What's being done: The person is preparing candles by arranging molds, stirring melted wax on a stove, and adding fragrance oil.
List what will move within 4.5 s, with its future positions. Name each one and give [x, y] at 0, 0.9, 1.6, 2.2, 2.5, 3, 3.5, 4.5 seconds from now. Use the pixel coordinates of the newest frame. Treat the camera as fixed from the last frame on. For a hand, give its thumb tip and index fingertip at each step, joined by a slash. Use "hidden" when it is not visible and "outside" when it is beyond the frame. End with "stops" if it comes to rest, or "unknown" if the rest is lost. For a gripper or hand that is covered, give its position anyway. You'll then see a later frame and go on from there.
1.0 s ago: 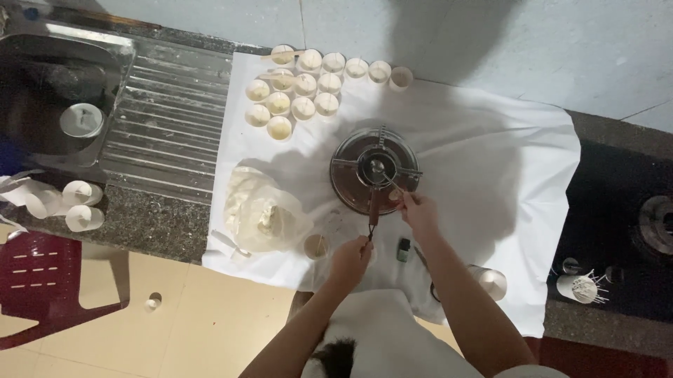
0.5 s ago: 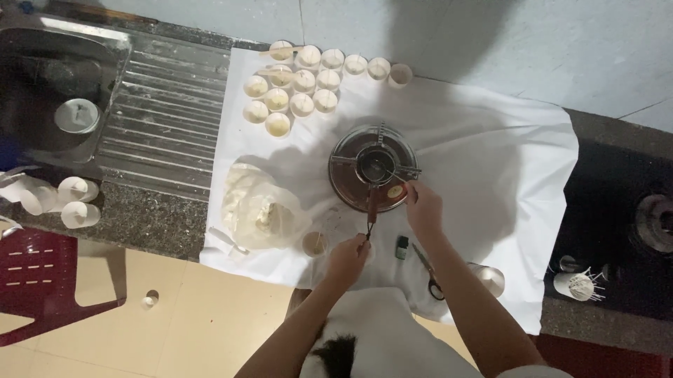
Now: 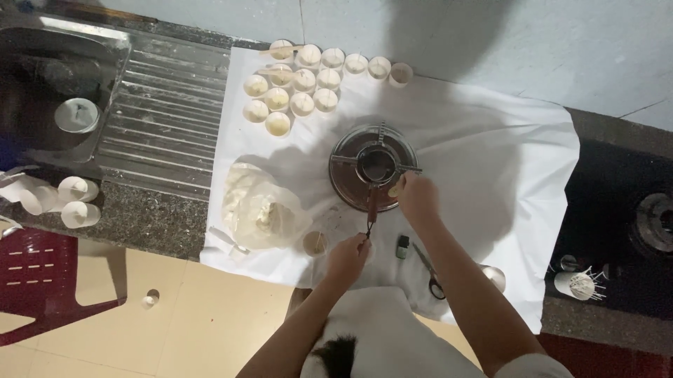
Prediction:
left hand: [367, 243]/[367, 242] [367, 244]/[368, 245] [361, 242]/[361, 243] [364, 242]/[363, 243] [364, 244]/[362, 243] [364, 244]/[363, 245] [364, 244]/[364, 245] [314, 288]/[321, 290]

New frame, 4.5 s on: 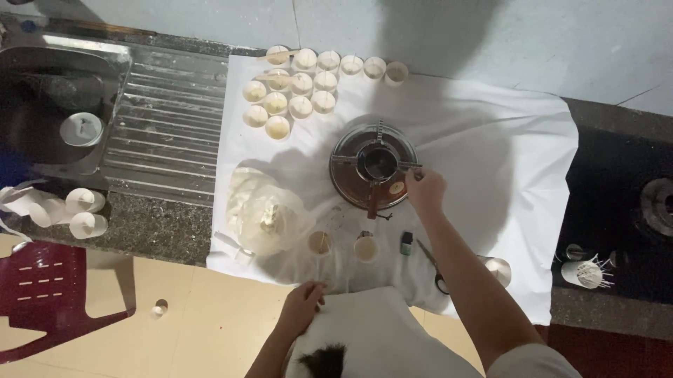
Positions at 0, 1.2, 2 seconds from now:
left hand: [320, 287]/[327, 289] [321, 243]/[321, 250] [326, 285]/[342, 279]
right hand: [409, 172]/[411, 185] [436, 244]/[437, 243] [338, 293]/[332, 269]

